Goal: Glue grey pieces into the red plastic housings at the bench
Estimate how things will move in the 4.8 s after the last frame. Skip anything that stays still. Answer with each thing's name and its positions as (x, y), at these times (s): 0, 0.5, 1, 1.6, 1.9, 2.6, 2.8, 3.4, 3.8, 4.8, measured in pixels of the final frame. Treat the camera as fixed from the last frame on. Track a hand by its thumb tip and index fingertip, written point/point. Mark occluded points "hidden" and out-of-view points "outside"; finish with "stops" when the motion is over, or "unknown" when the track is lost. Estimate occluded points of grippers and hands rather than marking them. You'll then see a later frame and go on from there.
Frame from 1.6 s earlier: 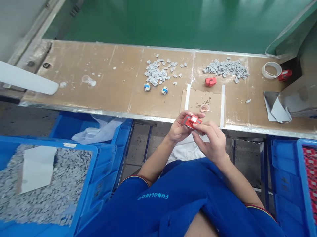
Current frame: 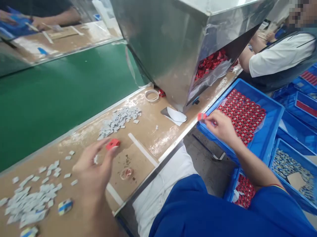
red plastic housing: (202, 117) (220, 84) hidden hidden hidden hidden hidden hidden hidden hidden
red plastic housing: (113, 144) (115, 145) (95, 174) (95, 205) (100, 209) (119, 194) (119, 194) (117, 195) stops
thin glue applicator stick: (129, 174) (129, 174) (129, 174) (126, 175) (127, 172) (118, 188) (117, 188) (125, 174) (131, 173) (131, 173)
left hand: (117, 147)/(112, 138) (121, 143)/(117, 140) (80, 177)/(92, 162) (74, 222)/(102, 193) (95, 221)/(106, 194) (124, 193)/(122, 185) (124, 194)/(122, 185) (123, 195)/(120, 187) stops
right hand: (205, 122)/(206, 124) (213, 76)/(217, 84) (187, 129)/(186, 124) (125, 177)/(122, 181) (122, 175)/(126, 175) (115, 191)/(120, 189) (113, 193)/(119, 191) (120, 178)/(123, 178) (129, 147)/(129, 147) (133, 138)/(132, 139)

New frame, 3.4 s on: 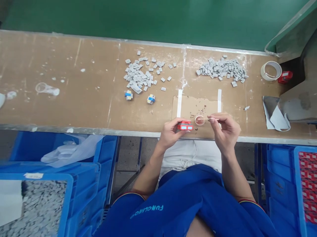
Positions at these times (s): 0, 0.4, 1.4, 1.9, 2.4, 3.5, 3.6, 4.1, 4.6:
red plastic housing: (185, 126) (185, 126) (185, 127) (186, 132) (187, 132) (188, 127) (188, 127) (186, 128) (187, 130)
small grey plastic piece: hidden hidden (220, 92) (193, 131) (190, 131) (188, 126) (189, 127) (187, 128) (188, 130)
right hand: (209, 119)/(208, 121) (227, 101)/(221, 100) (221, 95)/(216, 95) (194, 133)/(194, 134) (194, 129)/(191, 133) (195, 131)/(190, 130) (194, 132)/(190, 130) (194, 132)/(190, 135) (192, 134)/(189, 136)

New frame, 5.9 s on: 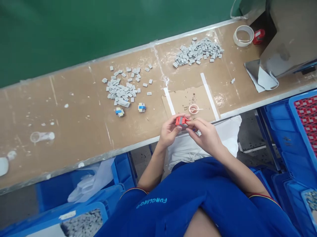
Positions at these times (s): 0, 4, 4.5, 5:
left hand: (181, 128)/(185, 116) (212, 93)/(201, 97) (206, 99)/(198, 99) (180, 118)/(180, 115)

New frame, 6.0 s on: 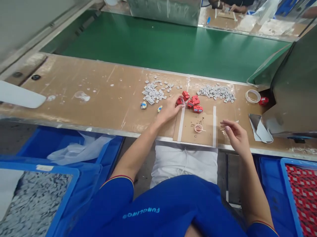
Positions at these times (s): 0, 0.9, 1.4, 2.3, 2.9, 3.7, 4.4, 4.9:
red plastic housing: (180, 101) (185, 133) (186, 134) (187, 135) (186, 135) (187, 135) (185, 137) (185, 140)
thin glue applicator stick: (201, 130) (201, 126) (205, 126) (194, 132) (199, 130) stops
small grey plastic piece: hidden hidden hidden hidden hidden (211, 104) (189, 134) (188, 138)
left hand: (184, 106)/(184, 100) (188, 137)/(188, 129) (187, 137)/(190, 130) (187, 138)/(191, 131) (187, 138)/(189, 131) (187, 138)/(190, 129) (187, 140)/(189, 132) (187, 141)/(190, 137)
right hand: (225, 127)/(222, 123) (202, 126)/(199, 127) (208, 125)/(209, 127) (195, 133)/(194, 132) (202, 130)/(201, 124) (209, 104)/(211, 106) (191, 134)/(189, 138) (190, 141)/(187, 145)

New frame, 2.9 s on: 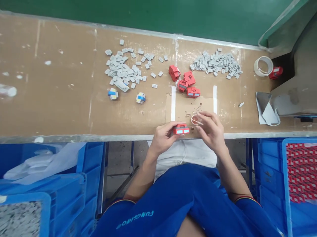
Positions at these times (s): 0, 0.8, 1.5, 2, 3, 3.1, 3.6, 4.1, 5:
red plastic housing: (181, 130) (182, 132) (181, 136) (180, 139) (182, 135) (182, 134) (181, 136) (183, 135) (252, 156)
small grey plastic piece: hidden (213, 85) (185, 132) (184, 137) (183, 135) (183, 133) (182, 136) (183, 133) (253, 155)
left hand: (183, 134)/(185, 124) (183, 135)/(186, 124) (183, 138)/(185, 128) (183, 140)/(187, 133) (184, 142)/(190, 132) (183, 141)/(189, 131) (185, 143)/(189, 132) (185, 144)/(189, 129) (262, 157)/(248, 147)
right hand: (202, 123)/(200, 115) (210, 85)/(212, 87) (188, 133)/(186, 137) (187, 141)/(185, 146) (189, 139)/(188, 144) (189, 138)/(188, 143) (188, 139)/(188, 145) (190, 141)/(186, 144) (262, 161)/(257, 166)

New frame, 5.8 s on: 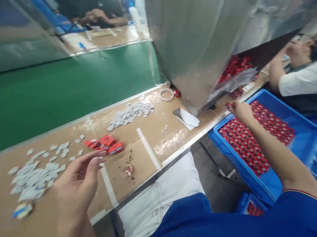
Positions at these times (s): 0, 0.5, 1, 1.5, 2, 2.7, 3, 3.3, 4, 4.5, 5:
red plastic housing: (103, 149) (111, 146) (93, 190) (109, 194) (116, 187) (119, 188) (109, 193) (103, 193) (103, 197) (103, 205) (108, 206)
thin glue applicator stick: (130, 172) (130, 172) (130, 172) (124, 170) (123, 176) (107, 191) (113, 181) (110, 187) stops
small grey plastic piece: hidden hidden hidden hidden hidden hidden hidden hidden (147, 125) (127, 160) (108, 201)
left hand: (103, 156)/(103, 152) (116, 150)/(114, 143) (80, 193)/(97, 172) (109, 201)/(115, 181) (112, 194)/(118, 182) (115, 197)/(122, 181) (98, 204)/(115, 183) (90, 207)/(111, 182) (93, 208)/(112, 183) (99, 213)/(110, 193) (111, 212)/(118, 190)
right hand: (232, 109)/(234, 112) (228, 103)/(231, 106) (138, 176)/(135, 169) (123, 171)/(127, 170) (125, 171)/(134, 168) (116, 185)/(121, 183) (120, 180)/(125, 175) (132, 125)/(134, 126) (151, 127)/(151, 128) (127, 161)/(126, 161) (111, 199)/(110, 204)

